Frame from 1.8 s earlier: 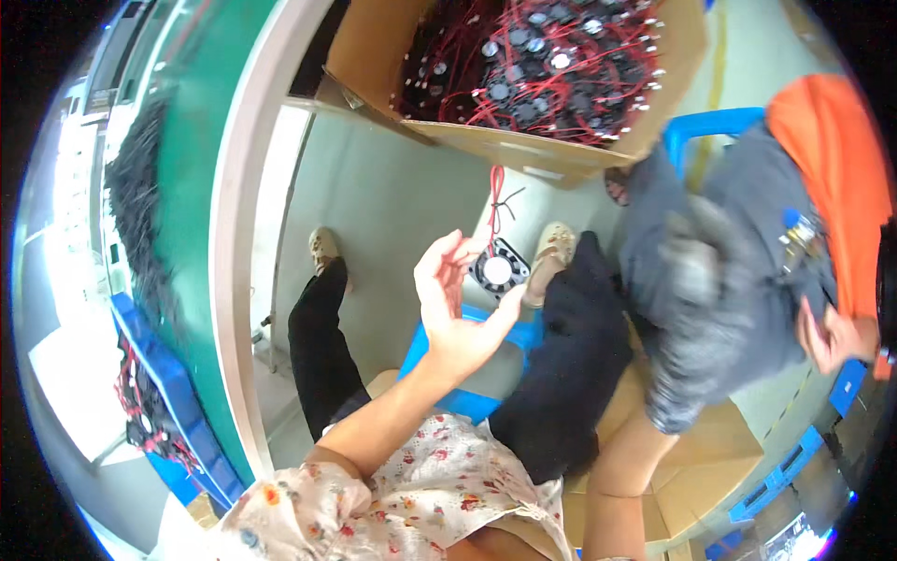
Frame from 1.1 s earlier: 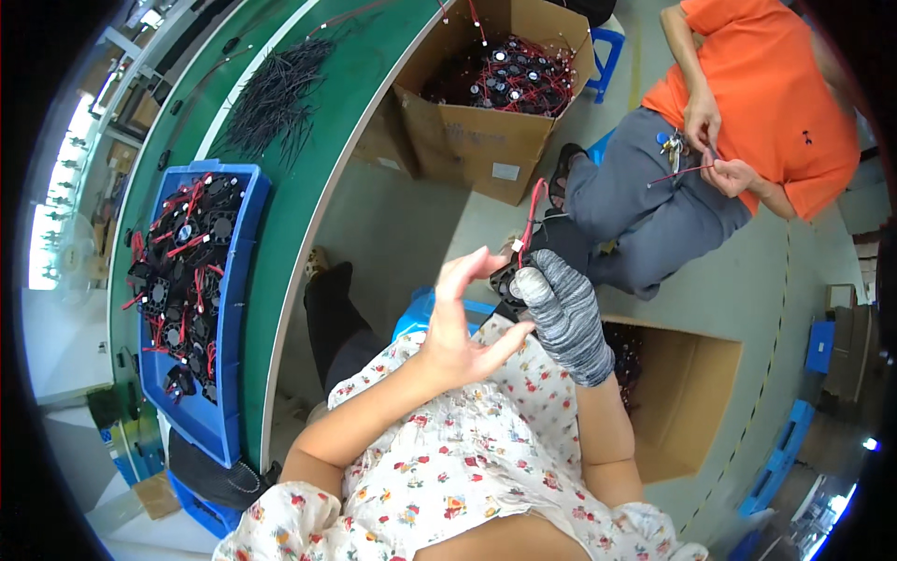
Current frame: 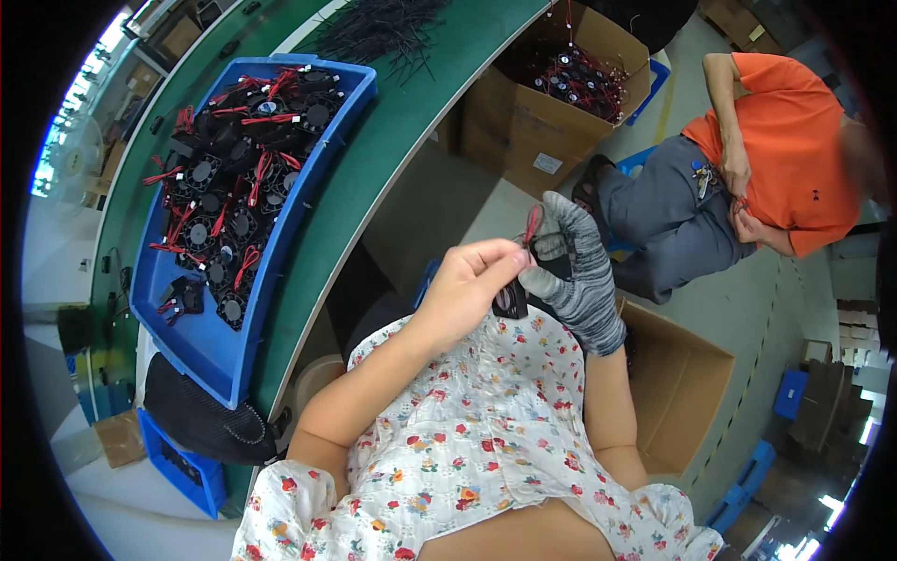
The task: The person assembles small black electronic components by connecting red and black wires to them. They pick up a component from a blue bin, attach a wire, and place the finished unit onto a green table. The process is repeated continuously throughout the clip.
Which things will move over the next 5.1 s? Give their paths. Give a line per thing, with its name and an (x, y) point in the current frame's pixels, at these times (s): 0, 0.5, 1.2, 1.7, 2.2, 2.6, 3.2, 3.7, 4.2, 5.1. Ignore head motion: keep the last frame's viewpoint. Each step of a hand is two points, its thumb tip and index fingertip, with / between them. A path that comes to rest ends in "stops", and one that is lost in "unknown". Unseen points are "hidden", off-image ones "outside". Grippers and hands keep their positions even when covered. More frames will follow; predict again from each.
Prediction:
small black fan with red wire: (510, 299) (503, 325) (475, 319) (203, 243) hidden hidden hidden hidden hidden hidden
left hand: (522, 251)/(533, 266) (534, 281)/(542, 295) (486, 273)/(498, 280) (212, 225)/(205, 214) (166, 227)/(153, 221) (155, 202)/(133, 200) unknown
right hand: (522, 277)/(555, 201) (547, 257)/(545, 234) (536, 201)/(513, 193) (449, 256)/(460, 256) (439, 240)/(452, 242) (440, 232)/(454, 234) (555, 107)/(554, 121) (593, 156)/(592, 163) (579, 271)/(576, 283) (627, 224)/(624, 229)

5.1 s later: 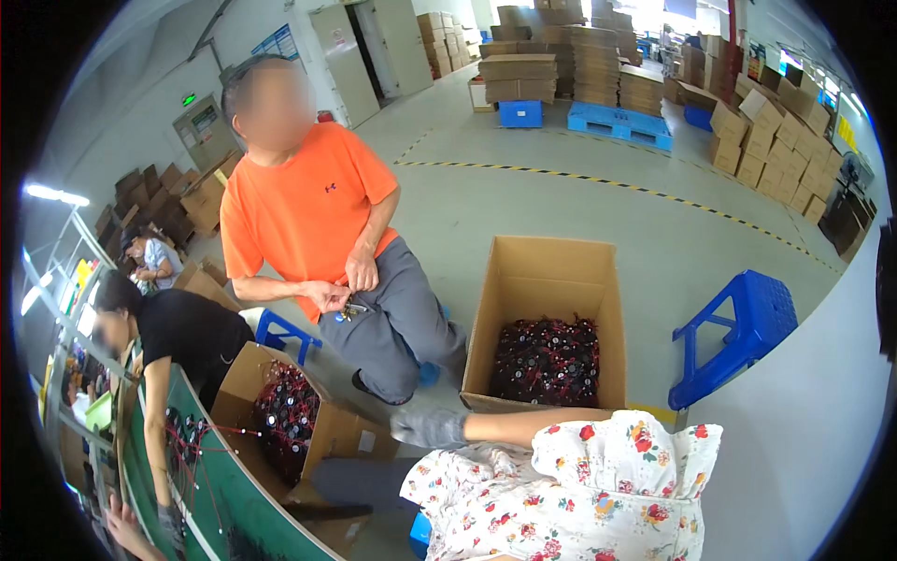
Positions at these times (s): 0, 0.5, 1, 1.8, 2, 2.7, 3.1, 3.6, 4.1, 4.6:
left hand: (105, 506)/(107, 499) (248, 548)/(246, 542) outside outside outside outside outside outside outside outside
right hand: (397, 436)/(402, 432) (266, 552)/(257, 546) outside (204, 468)/(198, 482) (212, 460)/(206, 475) (230, 512)/(217, 504) outside outside (299, 549)/(283, 553) (312, 559)/outside

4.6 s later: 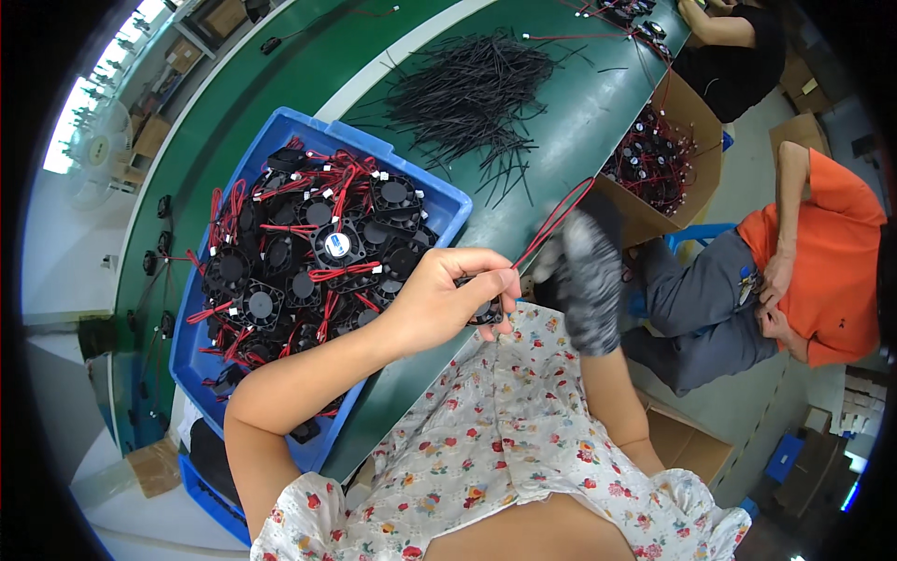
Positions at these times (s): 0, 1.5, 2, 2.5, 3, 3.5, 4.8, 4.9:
left hand: (508, 274)/(517, 296) (501, 266)/(521, 290) (496, 262)/(518, 294) (510, 279)/(507, 312) (508, 286)/(503, 309) (515, 301)/(508, 321) (497, 250)/(501, 284) (497, 250)/(501, 284)
right hand: (572, 228)/(548, 223) (535, 278)/(519, 250) (530, 288)/(510, 254) (532, 291)/(515, 269) (541, 250)/(526, 273) (527, 278)/(517, 266) (522, 247)/(500, 234) (521, 249)/(500, 235)

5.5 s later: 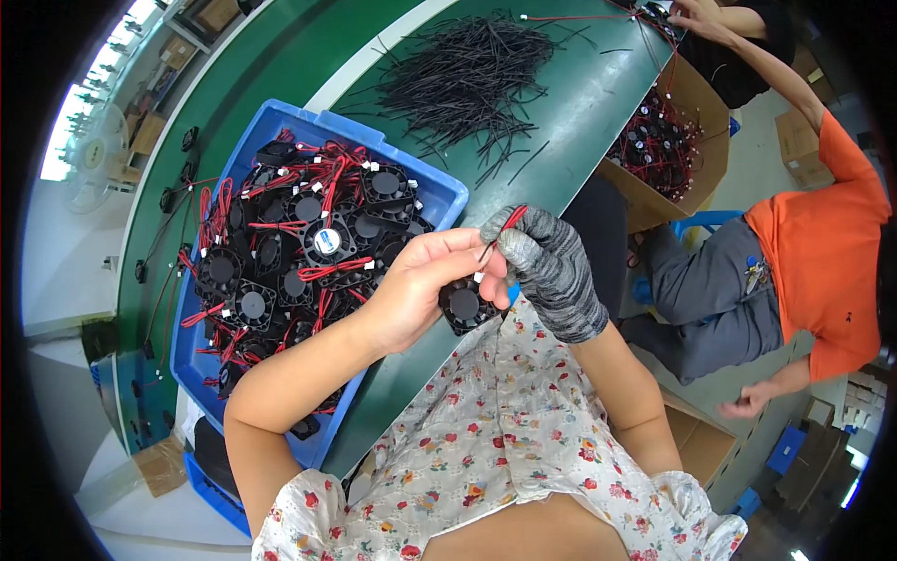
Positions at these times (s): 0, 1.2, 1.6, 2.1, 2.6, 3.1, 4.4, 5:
small black fan with red wire: (467, 303) (475, 301) (475, 303) (488, 307) (481, 327) (467, 324) (481, 299) (458, 325)
black twist tie: (489, 248) (498, 246) hidden hidden hidden hidden (507, 255) hidden
left hand: (488, 243)/(494, 276) (499, 250)/(505, 246) (502, 260)/(512, 246) (531, 315)/(542, 294) (514, 282)/(508, 290) (491, 274)/(490, 276) (499, 250)/(498, 253) (506, 260)/(505, 277)
right hand: (507, 238)/(491, 240) (514, 267)/(517, 250) (526, 260)/(540, 234) (554, 307)/(517, 297) (514, 295)/(512, 296) (510, 293)/(513, 280) (519, 268)/(515, 272) (525, 266)/(520, 233)

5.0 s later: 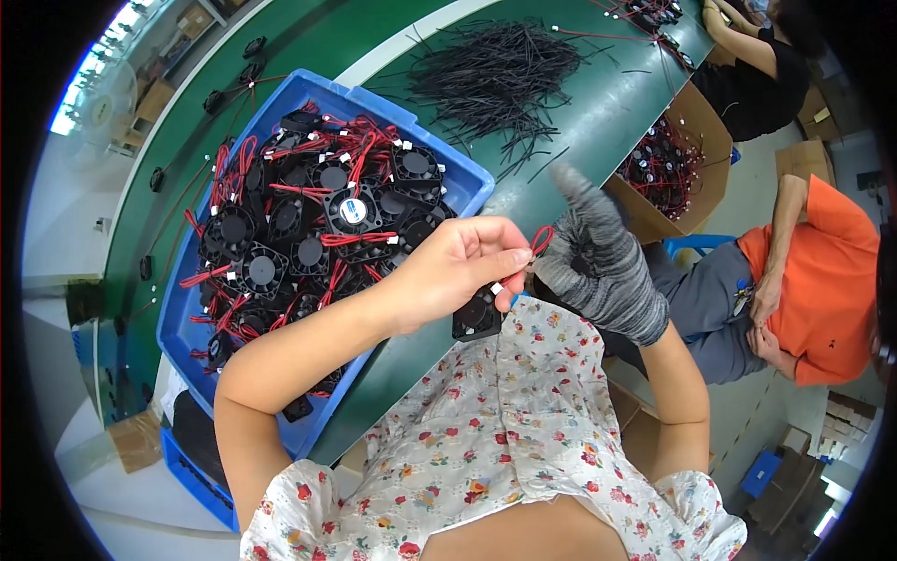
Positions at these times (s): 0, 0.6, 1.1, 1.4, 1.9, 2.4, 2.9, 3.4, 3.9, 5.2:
small black fan with red wire: (476, 314) (474, 322) (260, 169) hidden hidden hidden hidden hidden hidden hidden
small black fan with red wire: hidden (688, 47) (688, 47) (688, 47) (697, 49) (544, 104) (529, 218) (518, 234) (513, 236) (533, 290)
left hand: (532, 253)/(529, 270) (530, 277)/(533, 296) (266, 144)/(259, 131) (272, 133)/(257, 119) (279, 138)/(262, 94) (544, 138)/(534, 4) (541, 209)/(554, 213) (531, 237)/(547, 218) (545, 235)/(552, 231) (563, 256)/(564, 282)
right hand: (548, 262)/(546, 229) (547, 273)/(541, 258) (658, 71)/(674, 74) (674, 85)/(679, 85) outside unknown

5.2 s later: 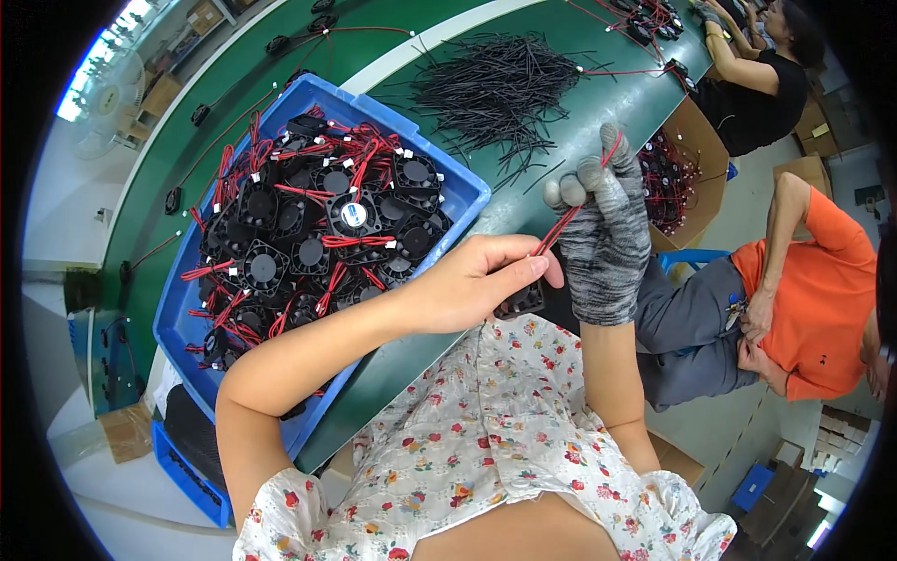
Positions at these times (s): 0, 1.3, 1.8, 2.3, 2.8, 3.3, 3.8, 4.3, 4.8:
small black fan with red wire: (519, 295) (515, 296) (510, 295) (497, 288) (489, 283) (495, 288) (507, 304) (504, 318) (505, 318)
left hand: (547, 262)/(548, 287) (543, 263)/(550, 293) (537, 263)/(535, 293) (526, 253)/(534, 282) (516, 247)/(523, 276) (523, 241)/(524, 283) (542, 283)/(527, 310) (547, 290)/(531, 320) (538, 274)/(515, 311)
right hand: (609, 176)/(606, 130) (615, 198)/(599, 146) (621, 195)/(610, 155) (551, 257)/(531, 234) (543, 270)/(530, 234) (547, 269)/(528, 240) (554, 244)/(556, 254) (555, 276)/(570, 265) (568, 276)/(574, 252)

